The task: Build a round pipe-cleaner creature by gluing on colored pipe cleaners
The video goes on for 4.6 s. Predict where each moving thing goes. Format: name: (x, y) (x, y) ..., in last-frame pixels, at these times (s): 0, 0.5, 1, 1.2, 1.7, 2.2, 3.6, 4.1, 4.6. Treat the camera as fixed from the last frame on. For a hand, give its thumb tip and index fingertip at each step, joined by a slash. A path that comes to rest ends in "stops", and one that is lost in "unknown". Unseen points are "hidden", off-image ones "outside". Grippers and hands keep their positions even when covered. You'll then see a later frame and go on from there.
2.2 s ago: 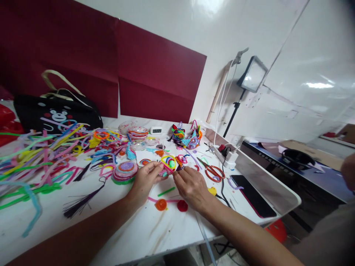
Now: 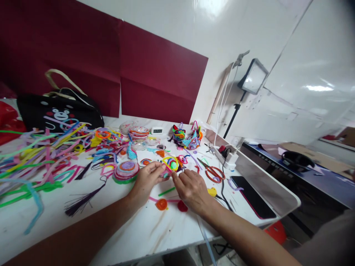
multicolored round pipe-cleaner creature with yellow-rimmed eyes: (170, 165) (169, 165) (170, 166) (170, 165) (171, 166) (171, 167) (172, 169) stops
right hand: (174, 179)/(173, 177) (175, 179)/(172, 175) (176, 178)/(173, 175) (176, 178)/(174, 175) (176, 180)/(173, 177) (176, 179)/(174, 178) (179, 179)/(175, 180) (178, 180)/(179, 183) (182, 180)/(181, 180)

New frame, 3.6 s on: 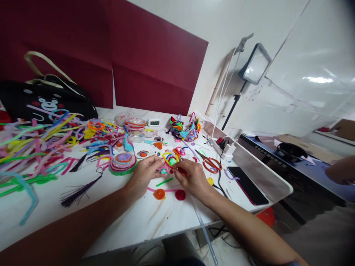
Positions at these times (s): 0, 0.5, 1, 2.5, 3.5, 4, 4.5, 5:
left hand: (167, 160)/(165, 163) (168, 160)/(166, 164) (168, 161)/(165, 162) (165, 163)/(164, 163) (164, 158)/(161, 158) (161, 156)/(160, 157) stops
right hand: (176, 170)/(172, 171) (175, 171)/(176, 174) (179, 171)/(178, 171) (178, 170)/(180, 172) (176, 167)/(180, 165) (174, 164)/(182, 152) (173, 164)/(179, 150) (173, 165)/(179, 151)

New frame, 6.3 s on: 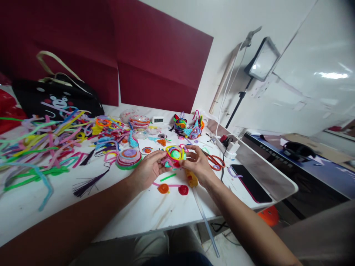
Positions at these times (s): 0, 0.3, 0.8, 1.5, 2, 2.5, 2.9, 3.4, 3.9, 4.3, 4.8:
multicolored round pipe-cleaner creature with yellow-rimmed eyes: (174, 156) (172, 155) (169, 150) (169, 150) (170, 152) (170, 152) (171, 151) (171, 150) (169, 150) stops
left hand: (165, 154)/(165, 154) (163, 152)/(163, 151) (160, 149)/(161, 146) (161, 149)/(161, 148) (162, 150)/(161, 149) (161, 149)/(162, 148) (164, 151)/(164, 149) (172, 158)/(166, 149) (171, 156)/(165, 148) (167, 155)/(165, 148) (166, 154)/(163, 149)
right hand: (179, 163)/(186, 148) (178, 161)/(185, 146) (175, 155)/(182, 141) (174, 157)/(182, 141) (175, 158)/(183, 143) (176, 157)/(184, 142) (177, 157)/(185, 142) (174, 157)/(183, 141) (171, 157)/(181, 141) (175, 155)/(181, 145) (176, 153)/(177, 155)

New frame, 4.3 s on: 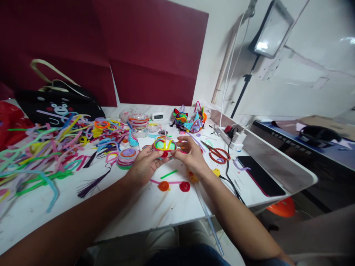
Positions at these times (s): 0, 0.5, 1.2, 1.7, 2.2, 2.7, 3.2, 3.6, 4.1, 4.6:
yellow hot glue gun: (195, 177) (195, 177) (195, 177) (195, 177) (195, 177) (195, 177) (195, 177) (195, 177) (193, 169) (197, 169)
left hand: (164, 152)/(162, 145) (163, 152)/(159, 147) (164, 153)/(160, 147) (165, 152)/(162, 146) (165, 153)/(162, 147) (167, 154)/(162, 146) (165, 153)/(159, 148) (164, 152)/(155, 150) stops
right hand: (171, 152)/(177, 140) (172, 150)/(174, 152) (171, 152)/(173, 155) (172, 153)/(174, 157) (171, 154)/(173, 157) (170, 154)/(173, 157) (168, 154)/(170, 154) (208, 167)/(200, 162) (201, 175)/(196, 167) (201, 185)/(193, 171)

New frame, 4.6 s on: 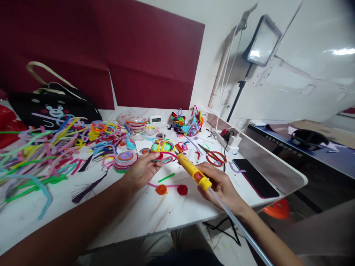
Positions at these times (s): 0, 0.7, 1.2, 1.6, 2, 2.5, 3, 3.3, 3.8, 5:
yellow hot glue gun: (194, 172) (186, 173) (183, 170) (183, 170) (182, 172) (188, 176) (193, 170) (190, 171) (208, 177) (208, 177)
left hand: (160, 156)/(152, 155) (160, 155)/(154, 154) (161, 155)/(155, 153) (161, 156)/(156, 154) (161, 156)/(157, 155) (159, 155)/(153, 155) (159, 153)/(150, 153) (161, 155)/(152, 154) (164, 157)/(157, 150) (166, 159)/(159, 151)
right hand: (199, 188)/(191, 174) (191, 188)/(186, 185) (187, 184)/(186, 185) (188, 185)/(180, 178) (188, 186)/(180, 174) (194, 187)/(185, 172) (200, 177)/(193, 169) (196, 176)/(190, 166) (169, 156)/(172, 159) (167, 157)/(172, 160)

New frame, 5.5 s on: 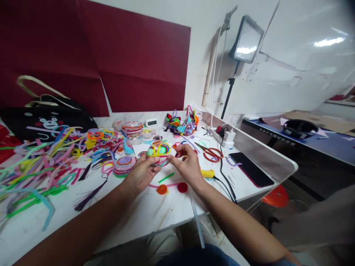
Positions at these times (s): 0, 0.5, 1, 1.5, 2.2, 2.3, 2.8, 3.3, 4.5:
multicolored round pipe-cleaner creature with yellow-rimmed eyes: (159, 151) (161, 152) (162, 152) (164, 150) (170, 145) (171, 144) (176, 140) (177, 140) (172, 143)
left hand: (161, 159)/(152, 157) (161, 159)/(151, 159) (161, 158)/(151, 160) (164, 156)/(157, 154) (169, 152)/(161, 147) (170, 151)/(161, 146) (177, 147)/(168, 143) (179, 145)/(172, 142) (171, 147)/(165, 147)
right hand: (169, 156)/(176, 151) (167, 157)/(174, 149) (168, 157)/(174, 148) (170, 155)/(175, 146) (176, 151)/(179, 154) (177, 150)/(179, 154) (182, 146)/(184, 151) (183, 146)/(184, 151) (181, 149)/(181, 150)

